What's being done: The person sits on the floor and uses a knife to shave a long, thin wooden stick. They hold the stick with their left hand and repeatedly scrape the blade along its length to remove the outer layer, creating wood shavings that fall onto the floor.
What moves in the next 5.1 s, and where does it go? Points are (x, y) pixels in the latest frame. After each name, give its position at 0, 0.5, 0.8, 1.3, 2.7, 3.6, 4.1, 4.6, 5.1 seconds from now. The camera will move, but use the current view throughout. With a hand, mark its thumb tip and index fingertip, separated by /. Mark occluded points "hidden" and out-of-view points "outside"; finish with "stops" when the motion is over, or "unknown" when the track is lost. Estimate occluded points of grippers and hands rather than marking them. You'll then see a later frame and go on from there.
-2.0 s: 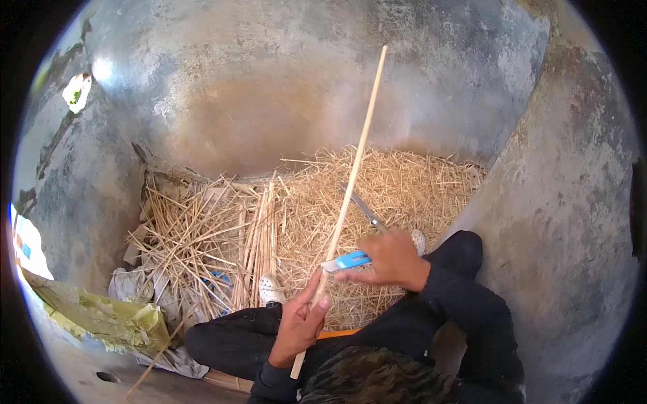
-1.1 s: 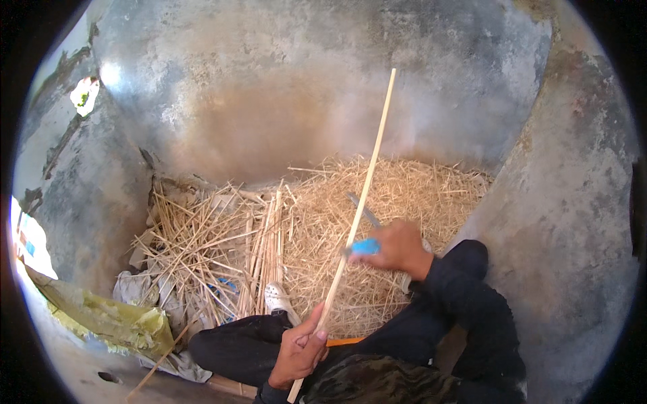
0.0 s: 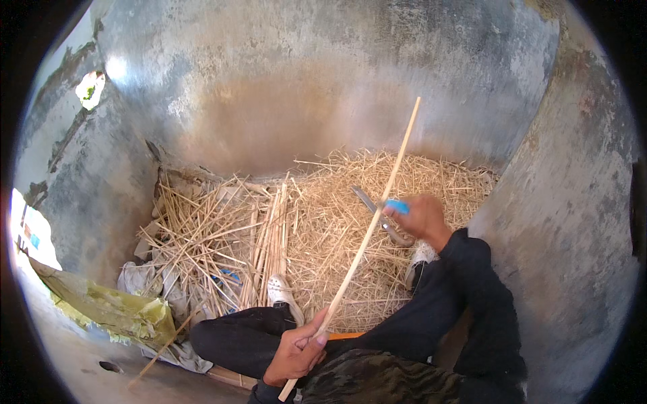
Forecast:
long thin wooden stick: (366, 240) (367, 246) (364, 229) (362, 230) (354, 262) (336, 257) (343, 259) (353, 268) (378, 264)
blue utility knife: (398, 207) (403, 178) (405, 161) (395, 181) (382, 168) (359, 214) (366, 208) (378, 193) (371, 207)
left hand: (327, 337)/(328, 310) (306, 347)/(308, 325) (324, 324)/(322, 300) (351, 287)/(358, 277) (337, 344)/(345, 328) (329, 310)/(332, 293) (335, 324)/(338, 308) (338, 335)/(342, 320) (340, 344)/(346, 331)
right hand: (384, 211)/(407, 216) (459, 136)/(453, 159) (388, 167)/(390, 178) (383, 188)/(396, 191) (369, 171)/(394, 178) (344, 236)/(367, 235) (347, 230)/(368, 223) (366, 200)/(385, 208) (429, 130)/(437, 154)

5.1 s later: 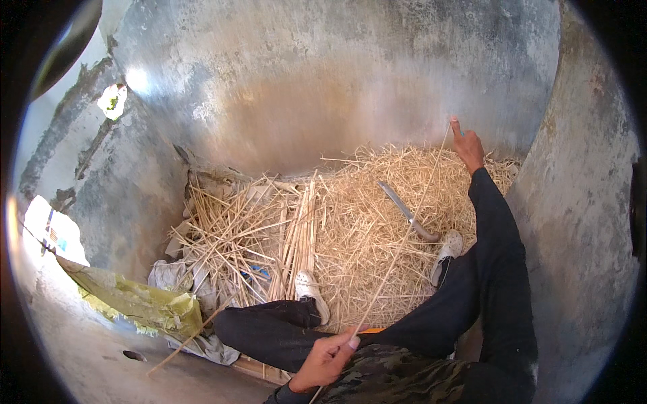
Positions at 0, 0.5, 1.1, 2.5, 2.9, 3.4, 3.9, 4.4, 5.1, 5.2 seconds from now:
long thin wooden stick: (396, 259) (359, 251) (343, 253) (391, 263) (347, 236) (383, 193) (367, 196) (352, 199) (353, 212) (350, 212)
blue utility knife: (391, 202) (383, 217) (363, 237) (422, 144) (405, 177) (407, 171) (374, 221) (365, 234) (364, 243) (367, 228)
left hand: (355, 338)/(363, 325) (347, 303)/(358, 291) (337, 310)/(352, 299) (360, 346)/(370, 334) (343, 292)/(358, 288) (359, 287)/(361, 278) (338, 236)/(335, 212) (339, 263)/(351, 268) (340, 297)/(343, 294) (338, 298)/(341, 295)
right hand: (447, 122)/(458, 147) (364, 237)/(387, 233) (350, 256)/(379, 238) (410, 136)/(427, 159) (399, 164)/(396, 185) (384, 173)/(380, 184) (384, 215)/(385, 214) (357, 243)/(384, 231) (359, 240)/(386, 236) (360, 231)/(387, 227)

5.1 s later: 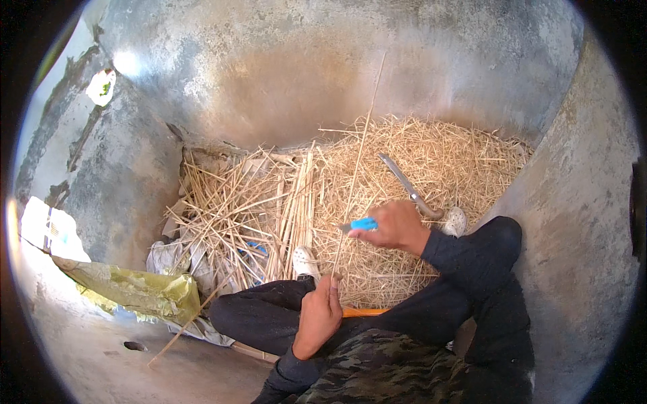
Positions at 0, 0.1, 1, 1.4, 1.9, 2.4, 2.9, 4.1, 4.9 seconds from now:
long thin wooden stick: (352, 190) (349, 190) (380, 206) (383, 193) (352, 170) (350, 185) (394, 222) (367, 205) (348, 214)
blue utility knife: (364, 224) (367, 207) (408, 150) (414, 124) (437, 135) (372, 164) (449, 89) (390, 174) (380, 222)
left hand: (337, 283)/(341, 280) (335, 284)/(339, 281) (354, 306)/(353, 305) (351, 300)/(350, 298) (335, 254)/(343, 259) (339, 269)/(345, 273) (348, 320)/(351, 323) (362, 282)/(366, 283) (341, 270)/(349, 293)
right hand: (358, 222)/(387, 216) (359, 211)/(389, 206) (395, 152)/(422, 156) (401, 134)/(424, 124) (427, 118)/(439, 141) (363, 172)/(387, 165) (435, 88)/(454, 100) (377, 191)/(406, 181) (371, 228)/(392, 220)

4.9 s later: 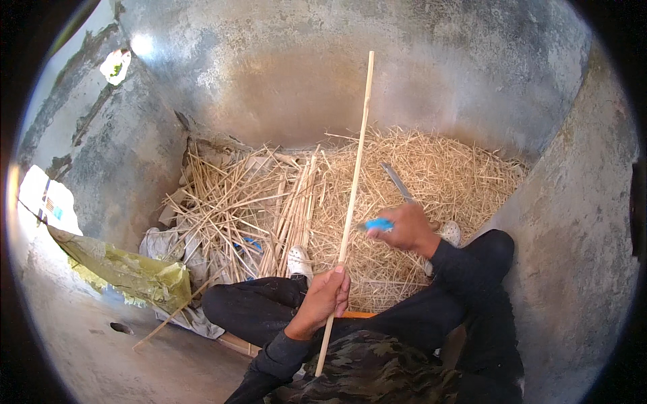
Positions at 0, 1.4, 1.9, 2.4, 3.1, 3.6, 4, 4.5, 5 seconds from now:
long thin wooden stick: (350, 213) (370, 238) (389, 251) (371, 229) (349, 225) (352, 240) (354, 236) (364, 239) (343, 222)
blue utility knife: (379, 224) (395, 211) (467, 146) (396, 186) (364, 248) (377, 216) (386, 194) (408, 158) (406, 159)
left hand: (339, 266)/(345, 289) (343, 309)/(331, 330) (340, 325)/(330, 345) (343, 282)/(354, 289) (335, 276)/(345, 286) (339, 286)/(345, 295) (339, 280)/(346, 289) (344, 283)/(353, 292) (324, 271)/(334, 282)
right hand: (370, 229)/(391, 224) (381, 220)/(407, 213) (450, 136)/(456, 154) (379, 185)/(383, 205) (354, 252)/(382, 240) (366, 219)/(389, 220) (369, 207)/(397, 207) (388, 169)/(414, 172) (394, 156)/(406, 170)

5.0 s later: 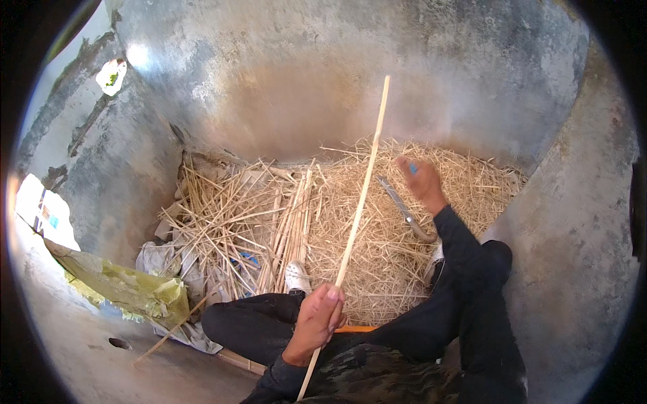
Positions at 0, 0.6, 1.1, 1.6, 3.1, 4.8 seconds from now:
long thin wooden stick: (352, 236) (354, 241) (374, 250) (376, 245) (410, 270) (374, 254)
blue utility knife: (412, 169) (372, 249) (409, 176) (410, 157) (493, 119) (410, 211)
left hand: (332, 287)/(342, 297) (339, 286)/(349, 295) (352, 299)/(361, 312) (358, 282)/(367, 296) (355, 342)/(356, 353) (367, 293)/(375, 283)
right hand: (401, 166)/(413, 180) (361, 256)/(387, 242) (392, 187)/(414, 189) (397, 167)/(418, 159) (477, 108)/(488, 126) (393, 213)/(398, 225)

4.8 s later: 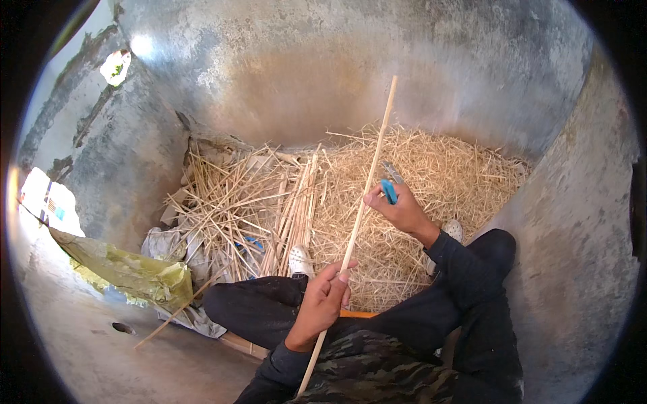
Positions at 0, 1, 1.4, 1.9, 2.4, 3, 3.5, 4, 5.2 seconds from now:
long thin wooden stick: (354, 234) (354, 231) (366, 242) (360, 240) (353, 239) (361, 245) (334, 173) (430, 113) (345, 158)
blue utility knife: (389, 191) (373, 216) (404, 165) (456, 136) (394, 173) (402, 181) (408, 188) (432, 148) (408, 148)
left hand: (348, 273)/(356, 263) (350, 288)/(346, 265) (350, 305)/(349, 282) (344, 330)/(348, 313) (342, 302)/(340, 281) (327, 315)/(333, 297) (344, 240)/(345, 219) (402, 203)/(406, 190) (334, 165)/(331, 165)
right hand: (371, 193)/(378, 205) (360, 223)/(392, 208) (388, 170)/(415, 175) (444, 130)/(458, 148) (388, 172)/(406, 177) (477, 127)/(476, 141) (407, 191)/(411, 211) (411, 151)/(406, 161) (419, 145)/(413, 132)

